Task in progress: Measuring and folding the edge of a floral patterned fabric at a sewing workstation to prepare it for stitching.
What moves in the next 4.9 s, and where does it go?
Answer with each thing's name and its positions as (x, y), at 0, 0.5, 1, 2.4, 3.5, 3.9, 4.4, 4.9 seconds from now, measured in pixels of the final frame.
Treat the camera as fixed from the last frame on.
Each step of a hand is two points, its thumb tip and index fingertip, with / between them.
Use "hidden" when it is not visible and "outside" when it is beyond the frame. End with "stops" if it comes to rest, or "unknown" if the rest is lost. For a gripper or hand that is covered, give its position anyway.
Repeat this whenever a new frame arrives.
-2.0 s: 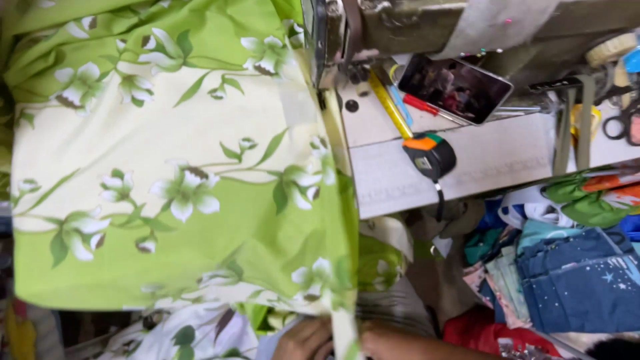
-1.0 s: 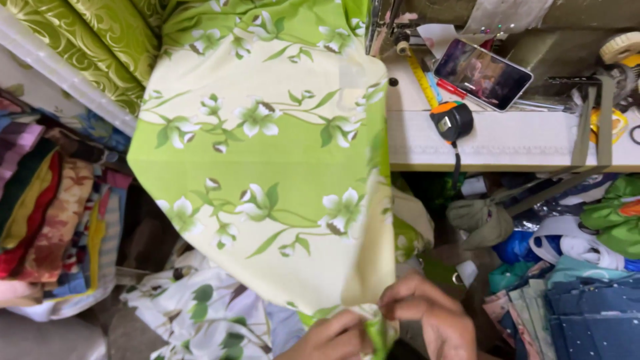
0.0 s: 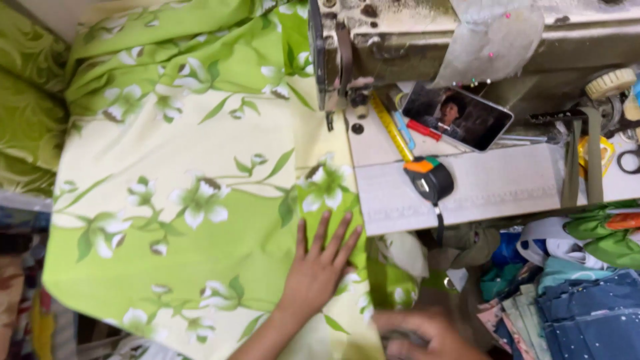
orange, green and black tape measure: (429, 178) (493, 193) (426, 211) (417, 215) (410, 212) (445, 196) (423, 166) (416, 163)
left hand: (355, 269)/(360, 226) (343, 251)/(355, 224) (336, 258)/(347, 237) (329, 264)/(339, 242) (322, 263)/(332, 241) (313, 234)/(298, 222) (309, 224)/(300, 208) (303, 224)/(303, 207)
right hand: (388, 327)/(385, 301) (458, 201)/(480, 171) (433, 219)/(422, 190) (434, 229)/(416, 198) (428, 228)/(413, 198) (455, 219)/(460, 183) (418, 182)/(453, 154) (361, 273)/(361, 273)

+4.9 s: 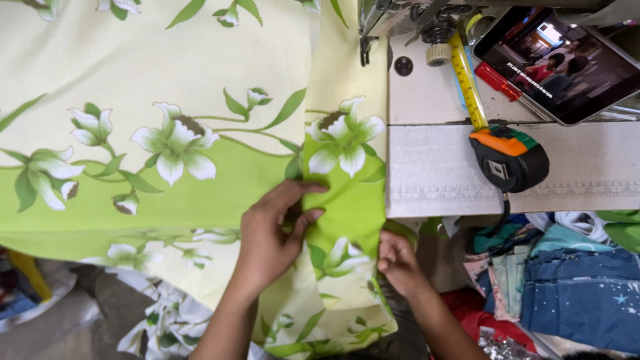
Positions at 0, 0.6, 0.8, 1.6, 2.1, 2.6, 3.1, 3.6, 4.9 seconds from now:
orange, green and black tape measure: (508, 158) (508, 158) (508, 158) (505, 156) (507, 219) (465, 203) (464, 204) (465, 206) (537, 195)
left hand: (322, 212)/(325, 191) (311, 205)/(319, 176) (348, 226)/(343, 204) (391, 278)/(387, 226) (379, 271)/(385, 234) (360, 263)/(377, 236) (356, 260)/(376, 236) (362, 263)/(379, 237) (346, 223)/(356, 217)
right hand: (377, 255)/(375, 250) (358, 273)/(378, 276) (357, 271)/(376, 271) (499, 165)/(565, 141) (527, 241)/(535, 196) (488, 229)/(480, 181) (484, 230)/(476, 181) (483, 228)/(477, 182) (557, 213)/(550, 169)

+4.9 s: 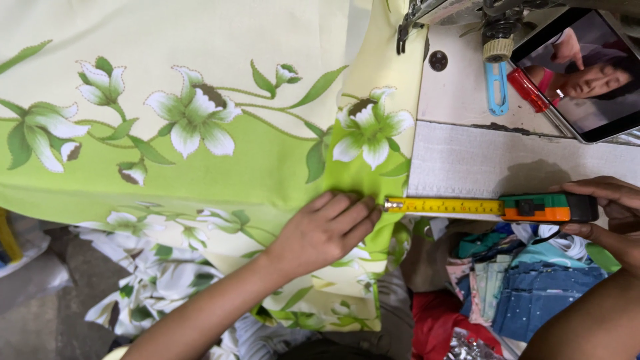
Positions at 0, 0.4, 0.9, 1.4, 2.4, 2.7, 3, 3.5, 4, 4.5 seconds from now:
green and cream floral fabric: (195, 122) (194, 121) (196, 118) (193, 115) (196, 110) (201, 106) (201, 102) (204, 84) (207, 63) (202, 52)
orange, green and black tape measure: (548, 208) (547, 211) (516, 185) (510, 161) stops
left hand: (365, 215)/(377, 210) (359, 219)/(378, 210) (363, 217)/(378, 212) (364, 210)/(373, 208) (402, 18)/outside (394, 11)/(401, 9) outside/(401, 7) outside outside outside
right hand: (564, 228)/(565, 185) (564, 233)/(568, 190) (513, 191)/(557, 175) (425, 218)/(429, 218) (379, 216)/(386, 211) (377, 211)/(386, 209) (374, 205)/(386, 204) (364, 197)/(391, 183) (358, 177)/(391, 158) (351, 163)/(390, 132)

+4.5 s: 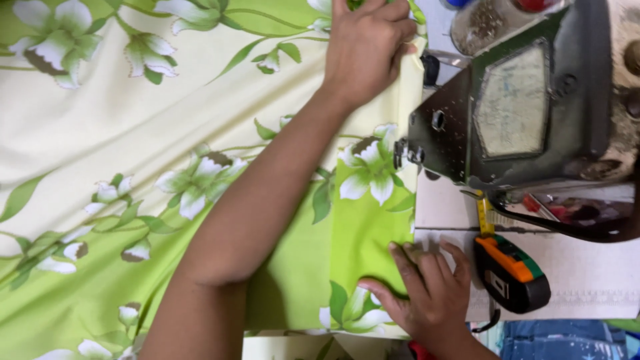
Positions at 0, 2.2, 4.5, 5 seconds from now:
green and cream floral fabric: (200, 182) (205, 165) (219, 97) (231, 163)
left hand: (409, 41)/(398, 46) (296, 2)/outside outside (185, 256)/(130, 209)
right hand: (357, 279)/(393, 248) (371, 229)/(398, 177) unknown

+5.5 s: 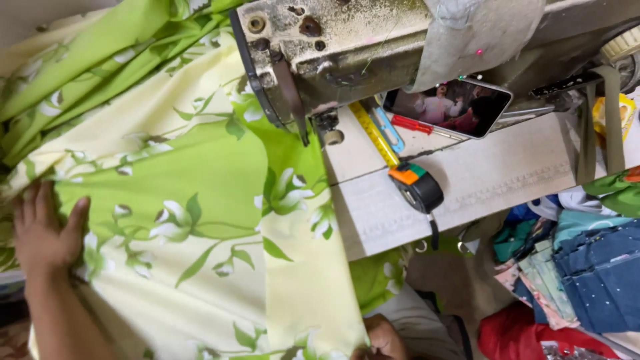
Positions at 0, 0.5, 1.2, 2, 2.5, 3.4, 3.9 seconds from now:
green and cream floral fabric: (180, 190) (174, 213) (169, 253) (183, 279) (188, 274) stops
orange, green and black tape measure: (416, 186) (416, 186) (416, 186) (430, 215) (416, 210) (427, 206) (425, 201)
left hand: (83, 201)/(44, 179) (285, 345)/(260, 315) (345, 353)/(345, 345) (339, 352)/(342, 341) (340, 342)/(346, 330) (346, 344)/(351, 330) (333, 332)/(324, 300)
right hand: (346, 349)/(349, 359) (356, 328)/(355, 348) (393, 256)/(427, 214) (442, 238)/(423, 202) (424, 229)/(407, 197) (436, 230)/(422, 191) (434, 221)/(421, 184)

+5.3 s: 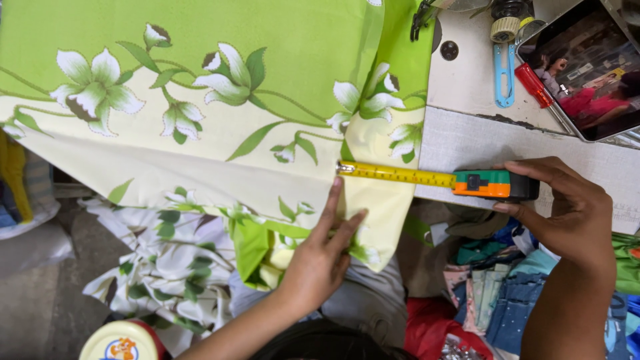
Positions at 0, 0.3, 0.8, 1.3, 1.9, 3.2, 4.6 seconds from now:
green and cream floral fabric: (222, 112) (221, 112) (227, 99) (231, 91) (231, 90) (243, 77) (231, 77)
orange, green and black tape measure: (495, 184) (498, 183) (556, 188) (555, 188) (554, 188) (526, 155) (526, 155)
left hand: (338, 252)/(363, 210) (340, 241)/(357, 210) (348, 187)/(369, 174) (365, 186)/(393, 176) (368, 186)/(392, 176) (371, 183)/(400, 173) outside
right hand: (500, 205)/(510, 165) (500, 202)/(515, 165) (564, 209)/(574, 164) (563, 210)/(572, 165) (561, 208)/(569, 163) (411, 208)/(429, 200) (383, 178)/(395, 170)

